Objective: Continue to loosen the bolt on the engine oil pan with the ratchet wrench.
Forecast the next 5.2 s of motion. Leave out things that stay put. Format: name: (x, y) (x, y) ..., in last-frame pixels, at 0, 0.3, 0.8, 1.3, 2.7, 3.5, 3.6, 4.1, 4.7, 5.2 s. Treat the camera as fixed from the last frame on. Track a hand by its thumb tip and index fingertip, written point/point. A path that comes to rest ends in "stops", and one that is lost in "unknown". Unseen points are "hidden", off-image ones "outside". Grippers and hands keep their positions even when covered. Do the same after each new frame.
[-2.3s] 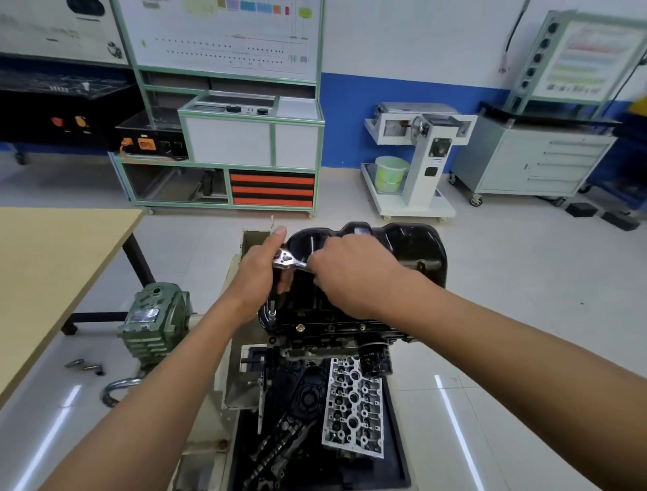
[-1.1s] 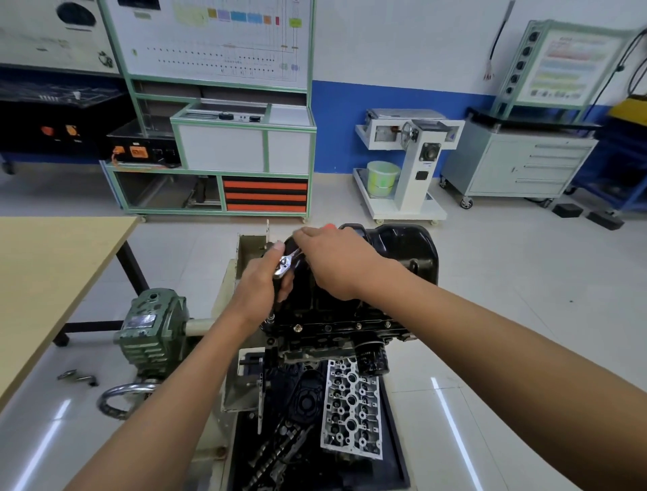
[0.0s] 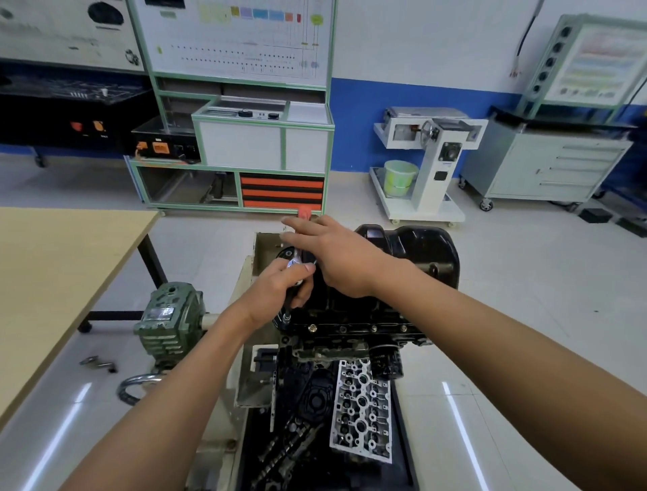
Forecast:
red-handled ratchet wrench: (300, 248) (319, 258) (319, 291) (306, 247) (311, 245) (319, 302) (328, 289) (309, 241) (310, 301) (307, 245)
left hand: (316, 263)/(302, 297) (301, 243)/(301, 283) (300, 238)/(300, 276) (322, 254)/(307, 290) (314, 251)/(307, 291) (305, 245)/(302, 284) (305, 250)/(301, 290) (309, 249)/(302, 288) (304, 242)/(305, 278) (313, 253)/(307, 290)
right hand: (327, 260)/(284, 236) (326, 264)/(326, 255) (312, 308)/(341, 310) (332, 258)/(290, 235) (334, 245)/(301, 235) (307, 313)/(338, 314) (330, 299)/(347, 301) (332, 262)/(299, 235) (290, 302)/(328, 298) (334, 260)/(294, 241)

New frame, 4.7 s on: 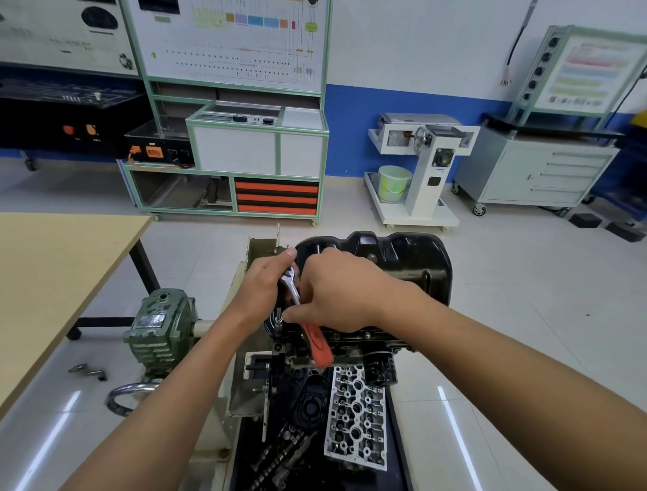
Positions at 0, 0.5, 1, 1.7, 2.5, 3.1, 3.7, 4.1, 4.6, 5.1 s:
red-handled ratchet wrench: (301, 309) (298, 252) (318, 276) (310, 262) (314, 304) (295, 259) (304, 313) (307, 278) (315, 270) (307, 318)
left hand: (295, 249)/(296, 286) (304, 261)/(299, 297) (303, 249)/(302, 289) (312, 269)/(302, 301) (305, 256)/(297, 285) (307, 271)/(290, 301) (291, 251)/(294, 287) (289, 261)/(290, 302) (293, 250)/(299, 295) (290, 250)/(300, 288)
right hand: (281, 311)/(319, 307) (326, 267)/(286, 248) (313, 281)/(340, 282) (326, 263)/(309, 260) (304, 309)/(331, 312) (328, 269)/(292, 248) (286, 316)/(321, 312) (319, 273)/(317, 276) (324, 273)/(331, 276) (290, 324)/(326, 321)

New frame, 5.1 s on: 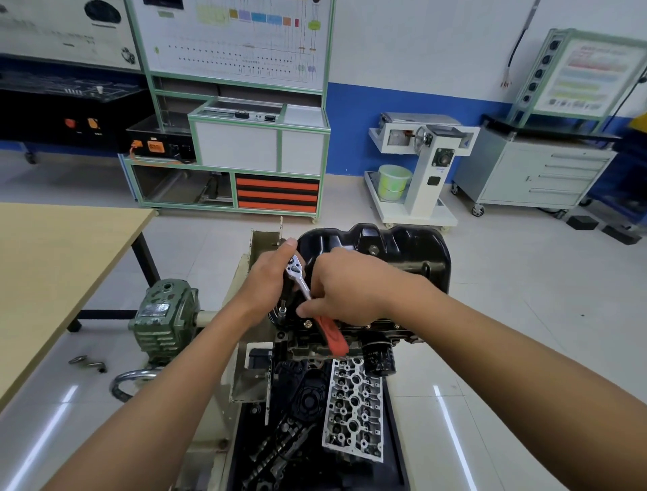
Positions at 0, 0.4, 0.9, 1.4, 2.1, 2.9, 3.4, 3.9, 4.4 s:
red-handled ratchet wrench: (311, 302) (310, 251) (316, 273) (317, 271) (311, 270) (307, 243) (320, 271) (324, 285) (314, 247)
left hand: (296, 238)/(305, 275) (319, 266)/(308, 296) (308, 252)/(299, 285) (303, 254)/(305, 285) (290, 239)/(295, 276) (311, 254)/(303, 285) (295, 231)/(301, 271) (303, 242)/(305, 277) (324, 257)/(313, 291)
right hand: (296, 307)/(331, 304) (334, 254)/(301, 242) (307, 275)/(338, 277) (325, 271)/(326, 273) (304, 274)/(323, 276) (340, 253)/(305, 229) (317, 272)/(345, 273) (321, 295)/(351, 296) (324, 252)/(307, 241)

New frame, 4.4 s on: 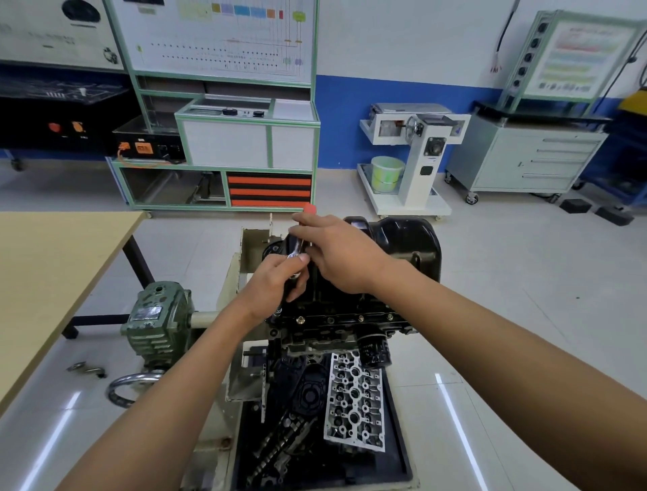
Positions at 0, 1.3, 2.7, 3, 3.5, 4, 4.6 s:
red-handled ratchet wrench: (300, 243) (295, 252) (299, 241) (306, 280) (311, 260) (305, 250) (303, 273)
left hand: (310, 253)/(301, 288) (304, 269)/(298, 300) (286, 247)/(287, 281) (284, 238)/(289, 270) (299, 259)/(301, 284) (294, 245)/(290, 277) (281, 239)/(289, 268)
right hand: (311, 248)/(294, 237) (306, 247)/(281, 251) (316, 247)/(303, 238) (293, 281)/(326, 283) (322, 252)/(319, 255) (309, 248)/(319, 251) (296, 278)/(317, 278)

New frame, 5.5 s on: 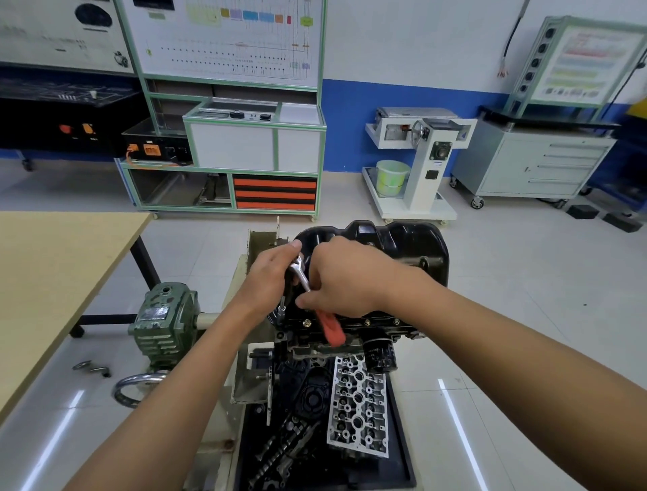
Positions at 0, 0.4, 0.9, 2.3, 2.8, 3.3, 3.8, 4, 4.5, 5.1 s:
red-handled ratchet wrench: (311, 296) (318, 258) (314, 252) (326, 270) (323, 272) (313, 247) (307, 297) (318, 264) (311, 247) (319, 277)
left hand: (301, 240)/(301, 271) (305, 255)/(307, 286) (306, 253)/(300, 288) (311, 240)/(309, 279) (308, 250)/(309, 280) (305, 249)/(303, 280) (305, 242)/(310, 270) (307, 253)/(307, 281) (298, 242)/(299, 274) (297, 239)/(301, 268)
right hand: (297, 296)/(329, 289) (337, 251)/(323, 257) (327, 256)/(311, 248) (322, 272)/(347, 281) (326, 276)/(336, 278) (327, 247)/(321, 248) (288, 290)/(320, 298) (330, 262)/(334, 269) (321, 248)/(314, 244) (318, 287)/(334, 288)

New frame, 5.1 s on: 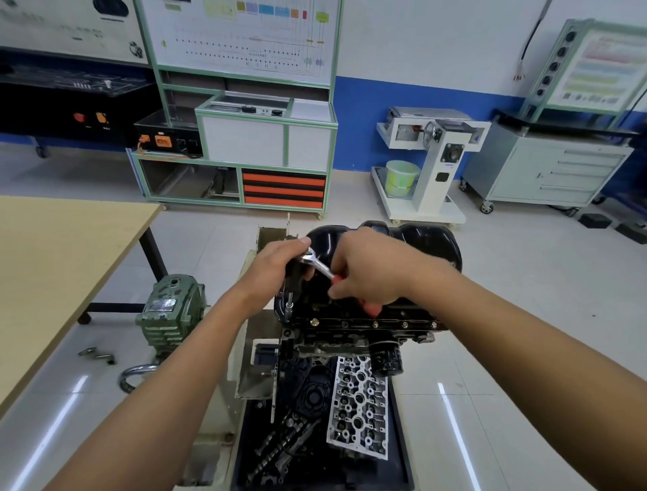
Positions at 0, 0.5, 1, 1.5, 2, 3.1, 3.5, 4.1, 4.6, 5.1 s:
red-handled ratchet wrench: (332, 276) (319, 242) (304, 301) (312, 237) (316, 282) (331, 262) (333, 282) (320, 246) (314, 296) (312, 240)
left hand: (311, 238)/(313, 267) (312, 248)/(309, 280) (312, 240)/(320, 268) (316, 249)/(315, 279) (299, 224)/(316, 258) (311, 231)/(319, 272) (311, 235)/(318, 268) (311, 245)/(312, 280) (303, 236)/(315, 266) (327, 254)/(323, 291)
right hand: (331, 287)/(346, 289) (339, 253)/(321, 229) (281, 294)/(319, 294) (331, 247)/(304, 237) (301, 275)/(334, 279) (324, 265)/(346, 268) (320, 285)/(350, 288) (330, 252)/(322, 245) (297, 290)/(327, 293) (329, 254)/(303, 243)

